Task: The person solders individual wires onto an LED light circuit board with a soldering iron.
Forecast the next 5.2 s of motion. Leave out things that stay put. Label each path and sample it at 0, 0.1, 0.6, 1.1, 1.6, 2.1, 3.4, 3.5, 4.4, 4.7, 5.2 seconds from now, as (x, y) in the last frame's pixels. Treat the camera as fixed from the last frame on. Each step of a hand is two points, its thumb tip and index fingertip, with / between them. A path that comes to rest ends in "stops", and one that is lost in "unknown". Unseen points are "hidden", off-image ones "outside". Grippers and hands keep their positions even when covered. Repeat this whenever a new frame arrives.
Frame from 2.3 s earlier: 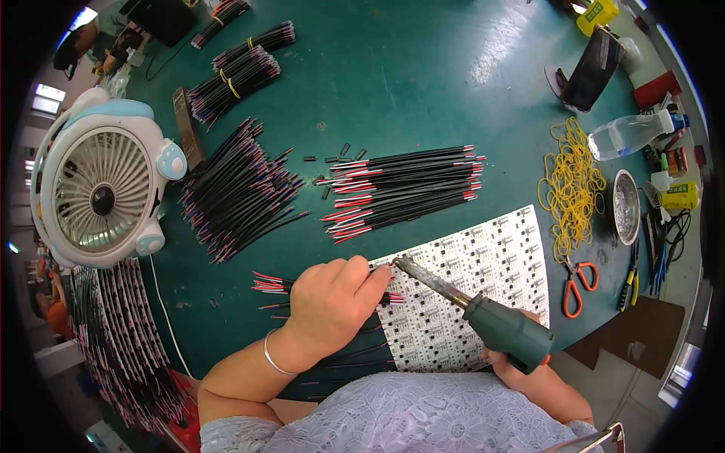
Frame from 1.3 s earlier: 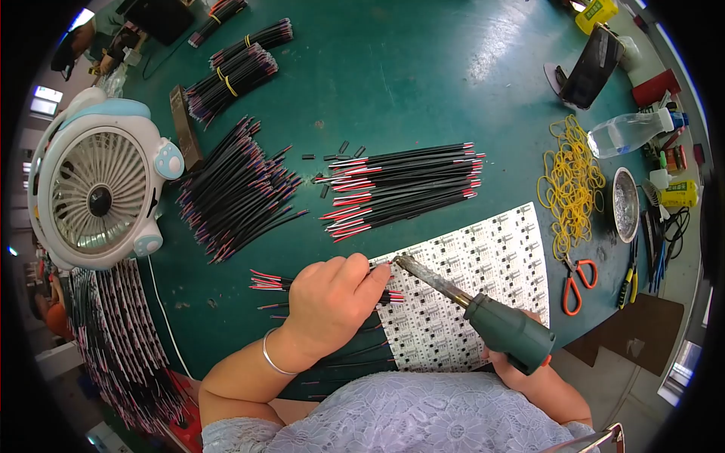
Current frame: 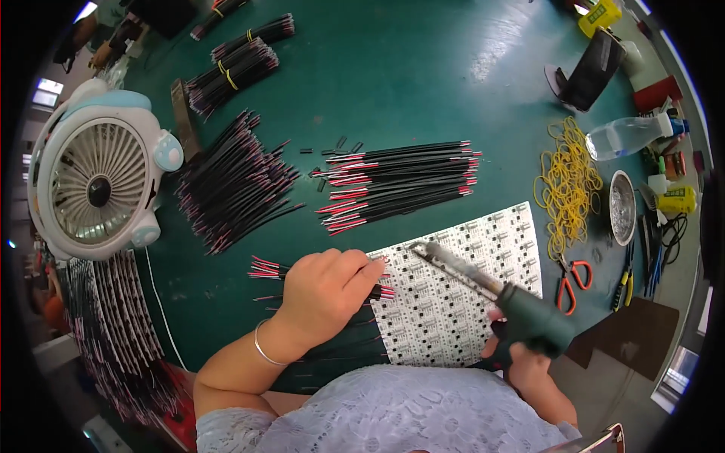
green soldering iron: (517, 308) (495, 319) (486, 324) (497, 324) (491, 325) (498, 324) (492, 324) (490, 324) (531, 324) (505, 330) (493, 332)
handful of black wires with red and white tips: (319, 279) (320, 280) (322, 281) (321, 280) (321, 283) (321, 281) (321, 281) (321, 281) (321, 307) (323, 303) (329, 304)
left hand: (367, 278)/(376, 265) (368, 280)/(378, 267) (368, 279)/(379, 267) (369, 278)/(377, 266) (370, 278)/(378, 268) (373, 277)/(378, 267) (366, 279)/(380, 268) (367, 281)/(381, 269) (365, 300)/(385, 286) (368, 297)/(382, 283) (371, 298)/(382, 286)
right hand: (514, 346)/(510, 305) (487, 351)/(484, 327) (476, 358)/(477, 335) (482, 357)/(479, 339) (483, 353)/(481, 331) (484, 354)/(482, 343) (477, 361)/(476, 340) (477, 360)/(477, 338) (516, 356)/(511, 326) (492, 360)/(488, 340) (478, 363)/(478, 346)

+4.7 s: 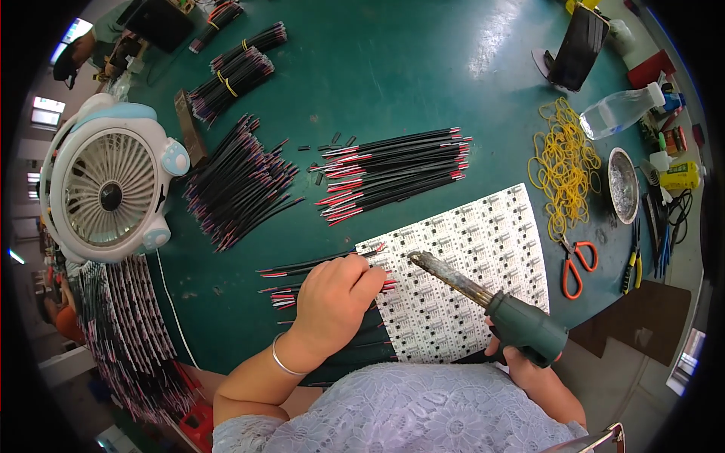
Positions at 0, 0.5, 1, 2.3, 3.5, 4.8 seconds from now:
green soldering iron: (509, 314) (498, 318) (500, 318) (494, 319) (518, 329) (506, 334)
handful of black wires with red and white tips: (325, 292) (331, 293) (330, 292) (330, 293) (327, 292) (333, 314)
left hand: (368, 285)/(381, 270) (372, 287)/(381, 273) (373, 286)/(383, 273) (377, 284)/(385, 274) (374, 286)/(386, 275) (369, 308)/(384, 293)
right hand: (497, 345)/(492, 325) (485, 350)/(483, 332) (490, 351)/(486, 336) (482, 358)/(481, 335) (485, 369)/(491, 339) (493, 362)/(488, 345)

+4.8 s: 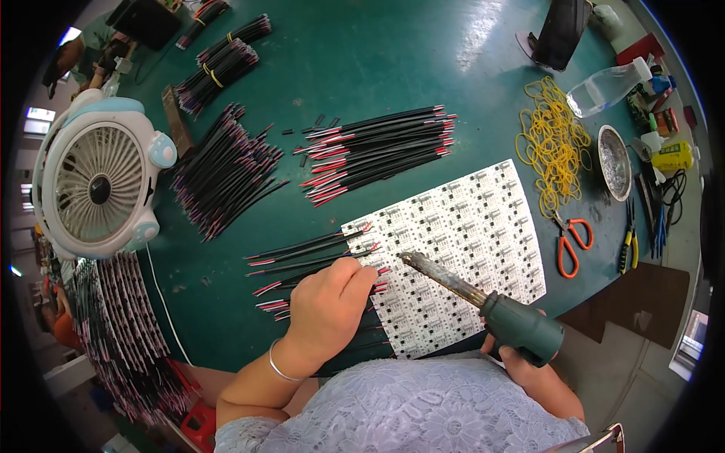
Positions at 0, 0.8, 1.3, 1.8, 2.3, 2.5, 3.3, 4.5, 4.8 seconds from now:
green soldering iron: (503, 315) (494, 315) (486, 318) (501, 315) (488, 319) (493, 319) (485, 327) (499, 335) (504, 333)
handful of black wires with red and white tips: (322, 299) (324, 302) (324, 303) (323, 301) (322, 301) (322, 300) (318, 293) (329, 312) (327, 314)
left hand: (359, 293)/(373, 275) (362, 289)/(380, 270) (372, 289)/(379, 271) (357, 290)/(379, 271) (360, 291)/(381, 273) (362, 289)/(381, 273) (366, 287)/(382, 276) (364, 309)/(382, 291) (361, 307)/(380, 292)
right hand: (491, 345)/(484, 327) (483, 351)/(488, 313) (486, 342)/(483, 317) (488, 343)/(484, 333) (483, 348)/(484, 322) (482, 349)/(484, 323) (487, 350)/(485, 325) (484, 372)/(491, 330) (484, 369)/(489, 332)

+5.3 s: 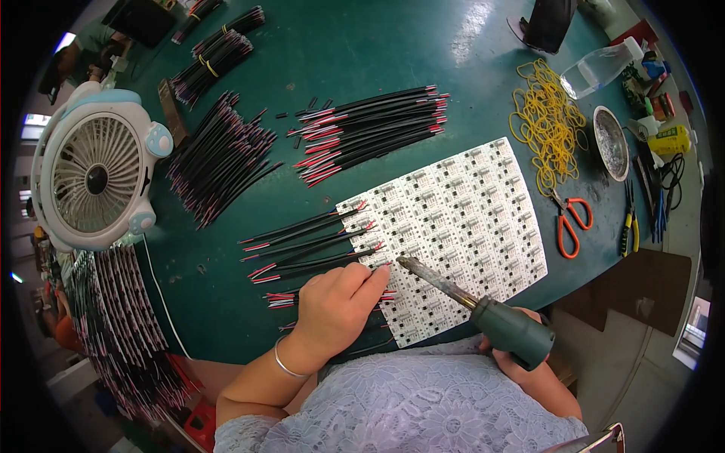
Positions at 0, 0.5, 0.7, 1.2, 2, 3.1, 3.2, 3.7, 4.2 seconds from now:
green soldering iron: (494, 320) (488, 321) (500, 326) (488, 325) (489, 330) (517, 327) (509, 328) (483, 319) (483, 320)
handful of black wires with red and white tips: (325, 298) (324, 298) (325, 297) (325, 295) (323, 292) (332, 332) (324, 318) (319, 298) (318, 296)
left hand: (366, 289)/(383, 272) (366, 288)/(383, 272) (365, 287)/(382, 271) (359, 286)/(382, 272) (357, 282)/(381, 271) (372, 317)/(383, 310) (364, 306)/(375, 297) (362, 287)/(381, 273) (363, 290)/(382, 272)
right hand: (488, 347)/(491, 317) (484, 343)/(487, 318) (482, 350)/(485, 321) (473, 351)/(485, 319) (476, 352)/(476, 331) (497, 353)/(493, 324) (492, 354)/(489, 327) (472, 348)/(473, 330) (472, 346)/(473, 327)

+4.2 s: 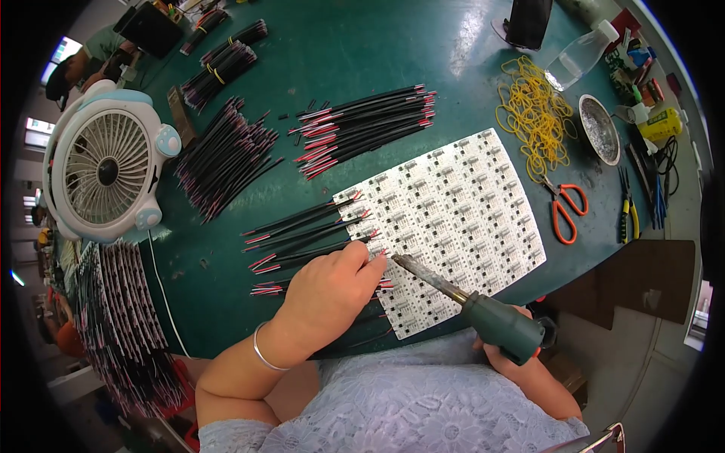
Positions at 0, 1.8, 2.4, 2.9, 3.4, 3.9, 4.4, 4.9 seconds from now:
green soldering iron: (485, 314) (507, 308) (643, 221) (506, 316) (501, 324) (492, 329) (501, 329) (489, 333)
handful of black wires with red and white tips: (317, 288) (318, 284) (325, 305) stops
left hand: (362, 281)/(379, 263) (360, 279)/(379, 261) (360, 293)/(380, 276) (368, 294)/(386, 278) stops
right hand: (475, 342)/(475, 320) (482, 343)/(483, 315) (634, 244)/(626, 226) (500, 352)/(495, 318) (485, 349)/(487, 325) (482, 344)/(478, 335) (485, 351)/(483, 333) (483, 352)/(479, 337)

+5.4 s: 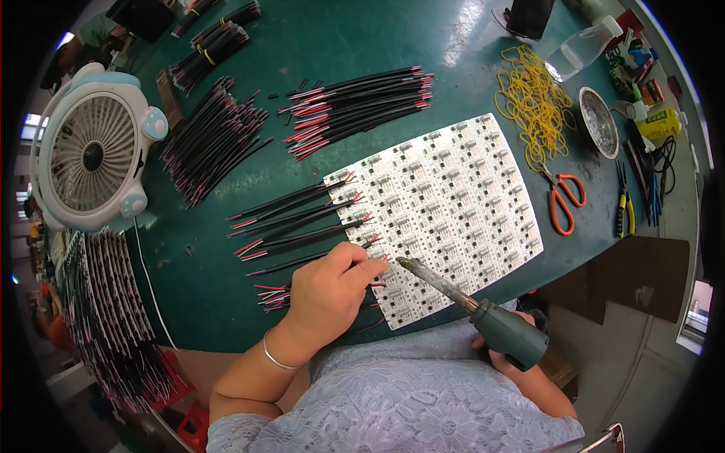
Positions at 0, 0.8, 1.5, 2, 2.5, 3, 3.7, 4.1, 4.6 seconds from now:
green soldering iron: (494, 323) (531, 313) (513, 328) (500, 331) (492, 330) (501, 334) (491, 334) (499, 337) (493, 335)
handful of black wires with red and white tips: (317, 291) (316, 290) (326, 315) (326, 312) (326, 309) stops
left hand: (357, 279)/(380, 265) (358, 278)/(380, 269) (369, 303)/(386, 291) (373, 302)/(388, 287) stops
right hand: (478, 344)/(474, 327) (510, 346)/(493, 311) (500, 353)/(493, 333) (488, 356)/(487, 332) (491, 348)/(486, 336) (496, 345)/(489, 339) (484, 360)/(486, 338) (487, 362)/(485, 344) (490, 356)/(489, 339)

